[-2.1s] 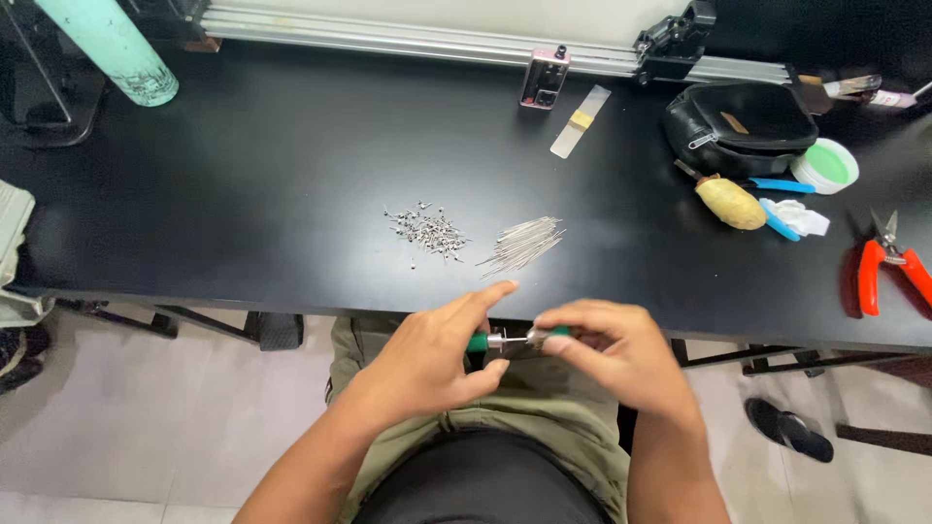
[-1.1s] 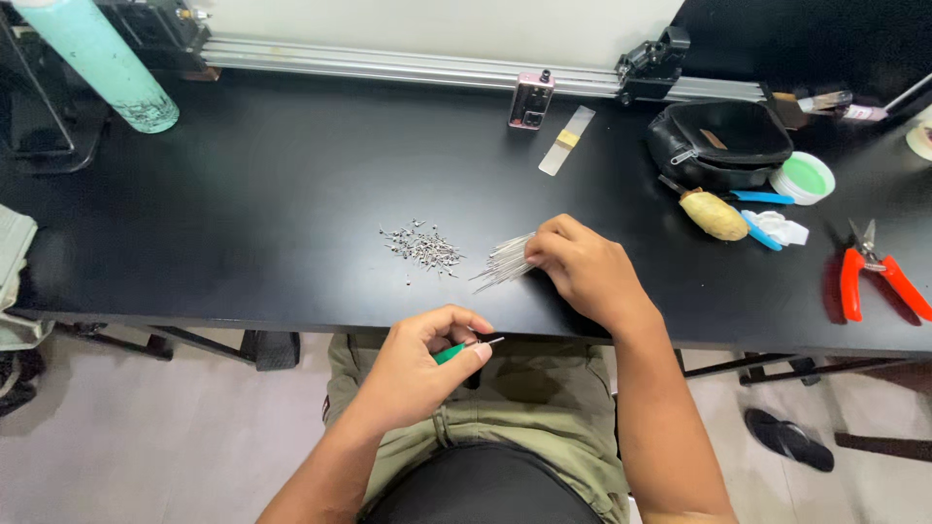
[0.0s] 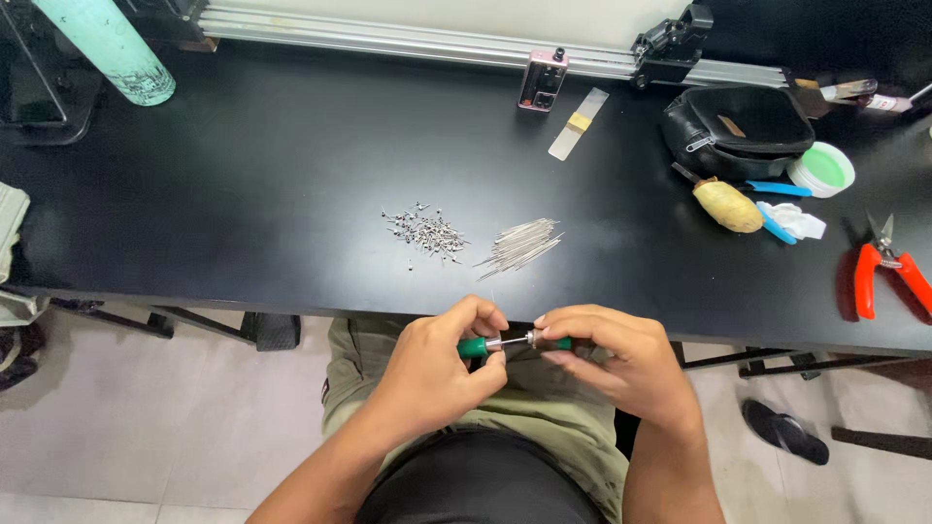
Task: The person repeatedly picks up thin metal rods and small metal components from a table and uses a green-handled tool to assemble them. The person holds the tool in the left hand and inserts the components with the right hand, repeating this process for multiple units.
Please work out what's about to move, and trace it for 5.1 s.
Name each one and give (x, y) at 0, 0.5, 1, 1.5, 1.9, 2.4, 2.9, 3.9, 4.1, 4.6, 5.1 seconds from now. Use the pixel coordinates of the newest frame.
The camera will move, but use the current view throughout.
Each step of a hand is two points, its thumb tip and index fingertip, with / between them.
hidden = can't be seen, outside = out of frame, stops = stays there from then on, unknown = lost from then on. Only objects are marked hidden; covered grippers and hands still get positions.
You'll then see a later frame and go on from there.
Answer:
green-handled coiling rod tool: (481, 346) (492, 354) (493, 355) (493, 356) (492, 357) (417, 271) (458, 335) (480, 344) (482, 350) (502, 358) (500, 352)
green and brass winding cap tool: (550, 341) (536, 355) (534, 355) (531, 353) (533, 359) (572, 240) (567, 269) (555, 341) (535, 346) (537, 358) (533, 348)
thin metal rod: (502, 336) (516, 332) (517, 352) (513, 353) (518, 357) hidden hidden hidden hidden hidden hidden
thin metal rod: hidden hidden hidden hidden hidden hidden hidden (505, 336) (504, 319) (513, 333) (508, 364)
left hand: (495, 358)/(498, 332) (502, 369)/(497, 339) (497, 357)/(526, 318) (492, 359)/(507, 347) (494, 360)/(519, 316) (446, 273)/(435, 220) (481, 340)/(495, 315) (499, 356)/(503, 331) (501, 359)/(510, 338) (493, 360)/(520, 343) (491, 345)/(498, 349)
right hand: (547, 355)/(542, 339) (550, 334)/(558, 374) (543, 333)/(556, 378) (541, 333)/(551, 377) (539, 338)/(544, 384) (568, 250)/(553, 230) (551, 248)/(550, 258) (555, 353)/(548, 342) (558, 353)/(542, 368) (546, 330)/(556, 376) (544, 336)/(529, 335)

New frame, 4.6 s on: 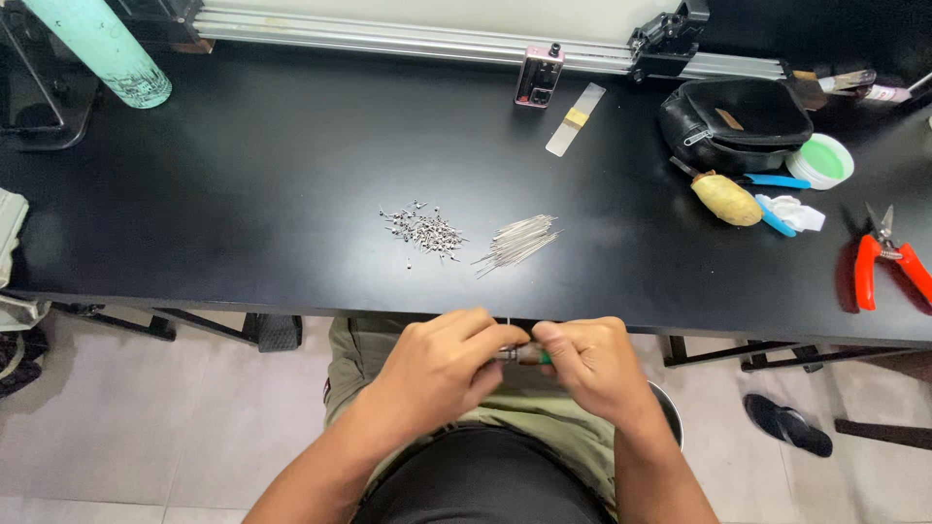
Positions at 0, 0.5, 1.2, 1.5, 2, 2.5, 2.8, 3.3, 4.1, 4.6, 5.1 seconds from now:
green-handled coiling rod tool: (499, 354) (498, 348) (495, 351) (481, 331) (414, 287) (495, 349) (485, 357) (479, 342) (494, 347) stops
green and brass winding cap tool: (534, 354) (530, 344) (534, 351) (558, 311) hidden hidden hidden (549, 336) (523, 344) (536, 348) (533, 350)
thin metal rod: (510, 329) (505, 360) (517, 350) (503, 327) hidden hidden hidden hidden hidden hidden hidden
thin metal rod: hidden hidden hidden hidden hidden (521, 334) (521, 340) (501, 332) (503, 363) (510, 361) (519, 348)
left hand: (491, 356)/(517, 339) (489, 341)/(495, 345) (496, 352)/(517, 316) (495, 353)/(505, 276) (453, 281)/(441, 246) (497, 360)/(518, 330) (505, 367)/(523, 346) (494, 355)/(501, 330) (484, 345)/(493, 344) (492, 349)/(518, 332) (500, 353)/(526, 314)
right hand: (542, 325)/(554, 371) (541, 331)/(526, 330) (542, 327)/(545, 378) (558, 326)/(542, 300) (536, 243)/(541, 246) (536, 307)/(539, 313) (535, 313)/(534, 320) (550, 349)/(548, 338) (537, 364)/(523, 345) (539, 354)/(529, 341) (542, 329)/(556, 369)

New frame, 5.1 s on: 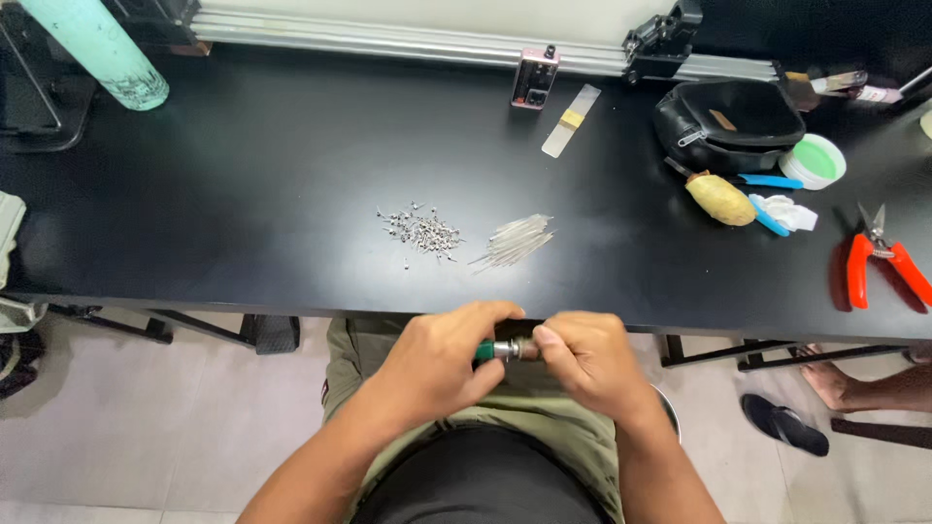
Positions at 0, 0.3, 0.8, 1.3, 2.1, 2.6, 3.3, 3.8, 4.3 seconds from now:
green-handled coiling rod tool: (489, 351) (480, 338) (408, 284) (476, 327) (476, 345) (482, 344) (507, 350) (490, 341) (495, 343)
green and brass winding cap tool: (529, 349) (539, 333) hidden hidden (553, 297) (551, 338) (542, 347) (528, 336) (526, 337)
thin metal rod: (514, 348) (500, 335) hidden hidden hidden hidden hidden hidden hidden
thin metal rod: hidden hidden hidden hidden (505, 323) (507, 332) (515, 323) (508, 358) (508, 352)
left hand: (496, 353)/(521, 313) (492, 364)/(505, 288) (442, 279)/(430, 245) (491, 330)/(501, 315) (496, 351)/(506, 335) (500, 355)/(505, 332) (499, 352)/(525, 335) (483, 349)/(506, 338) (488, 349)/(506, 333)
right hand: (537, 329)/(552, 368) (547, 342)/(528, 322) (532, 247)/(534, 246) (540, 236)/(536, 241) (555, 318)/(527, 279) (556, 347)/(545, 339) (548, 319)/(568, 359) (534, 344)/(524, 333) (541, 319)/(526, 310)

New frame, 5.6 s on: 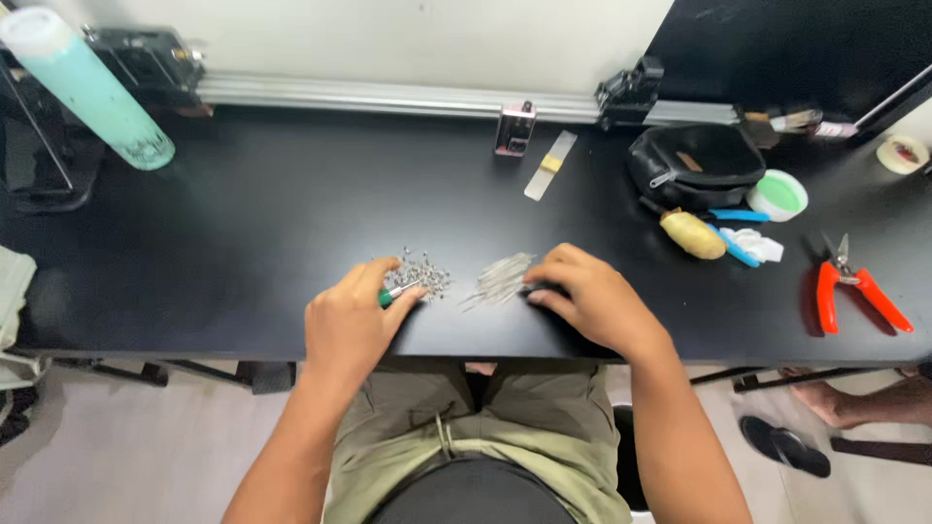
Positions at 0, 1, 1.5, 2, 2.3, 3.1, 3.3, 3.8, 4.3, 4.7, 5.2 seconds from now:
green-handled coiling rod tool: (392, 294) (453, 374) (479, 398) (470, 404) (465, 383) (486, 390) (473, 389) (472, 386) (476, 388) (419, 326) (419, 346)
green and brass winding cap tool: hidden hidden hidden (552, 368) (537, 380) (518, 388) (509, 384) (512, 381) (515, 386) (558, 299) hidden
thin metal rod: hidden hidden (502, 389) (501, 386) (480, 344) (492, 366) (488, 405) (493, 376) (500, 385) hidden hidden
left hand: (419, 291)/(397, 267) (475, 375)/(487, 365) (486, 401)/(501, 383) (492, 410)/(506, 397) (481, 396)/(484, 369) (475, 393)/(500, 375) (476, 393)/(495, 369) (475, 387)/(501, 347) (478, 390)/(498, 352) (442, 330)/(429, 274) (445, 349)/(448, 316)
right hand: (535, 295)/(526, 281) (521, 267)/(516, 271) (524, 350)/(519, 371) (526, 375)/(510, 354) (535, 391)/(530, 374) (526, 363)/(532, 403) (518, 393)/(507, 384) (520, 372)/(515, 388) (519, 363)/(533, 417) (545, 308)/(534, 276) (515, 267)/(516, 271)

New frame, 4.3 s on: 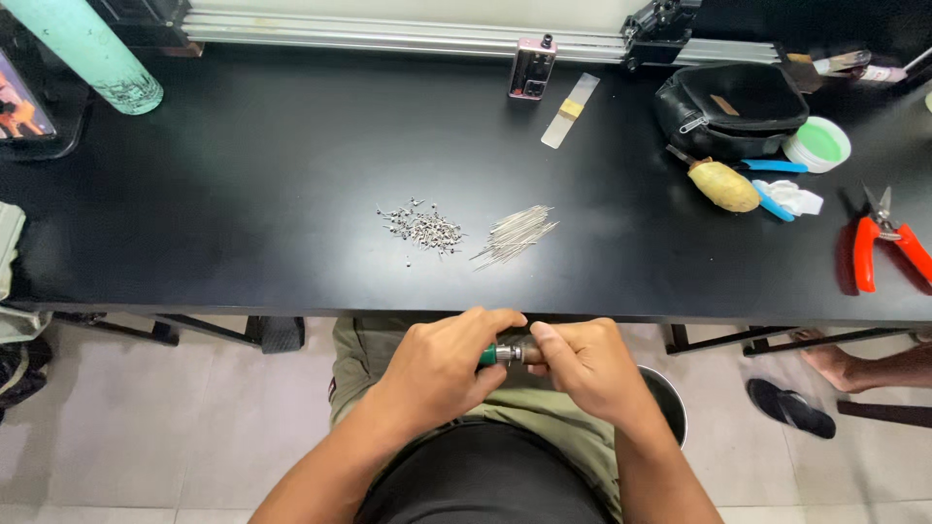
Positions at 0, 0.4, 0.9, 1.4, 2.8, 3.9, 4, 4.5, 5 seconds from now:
green-handled coiling rod tool: (494, 354) (436, 289) (435, 309) (467, 333) (486, 343) (506, 352) (500, 349) (493, 352) (489, 348)
green and brass winding cap tool: (534, 354) (582, 265) hidden hidden (564, 304) (537, 352) stops
thin metal rod: hidden hidden hidden hidden (520, 321) (514, 327) (511, 360) (506, 362) (512, 346)
left hand: (495, 356)/(518, 317) (460, 293)/(448, 234) (462, 313)/(466, 280) (495, 336)/(507, 313) (507, 351)/(517, 342) (498, 354)/(515, 339) (492, 349)/(505, 342) (488, 354)/(504, 344) (492, 353)/(516, 327)
right hand: (539, 330)/(552, 385) (568, 275)/(558, 241) (536, 232)/(538, 236) (551, 264)/(544, 279) (573, 320)/(545, 289) (543, 327)/(546, 360) (542, 338)/(531, 327) (535, 370)/(526, 345) (532, 341)/(525, 343)

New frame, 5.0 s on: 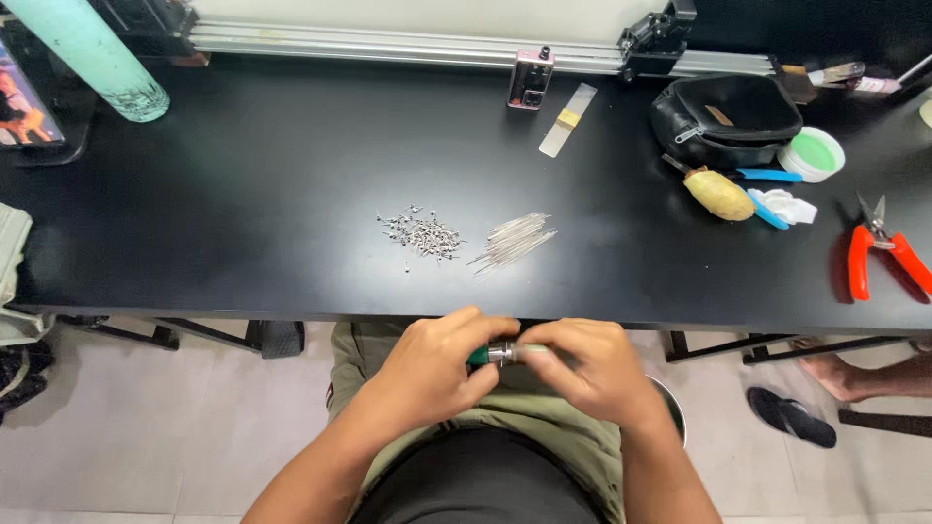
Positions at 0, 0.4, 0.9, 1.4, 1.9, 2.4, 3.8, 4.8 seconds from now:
green-handled coiling rod tool: (485, 354) (442, 307) (400, 284) (440, 343) (471, 344) (490, 358) (494, 360) (503, 355)
green and brass winding cap tool: (529, 352) (564, 292) hidden hidden hidden hidden (536, 361) (529, 354)
pile of thin metal rods: (515, 240) (515, 240) (513, 243) (529, 257) (532, 260) (541, 261) stops
thin metal rod: hidden hidden hidden hidden hidden (532, 329) (518, 336) (509, 361)
left hand: (488, 359)/(512, 333) (465, 317)/(455, 272) (439, 273)/(420, 252) (470, 339)/(477, 328) (497, 348)/(507, 339) (502, 360)/(515, 349) (506, 376)/(502, 341) (488, 348)/(505, 347)
right hand: (528, 347)/(521, 349) (553, 309)/(545, 275) (516, 256)/(509, 229) (556, 257)/(553, 259) (551, 263)/(553, 265) (554, 303)/(554, 317) (553, 340)/(572, 385) (541, 336)/(524, 344)

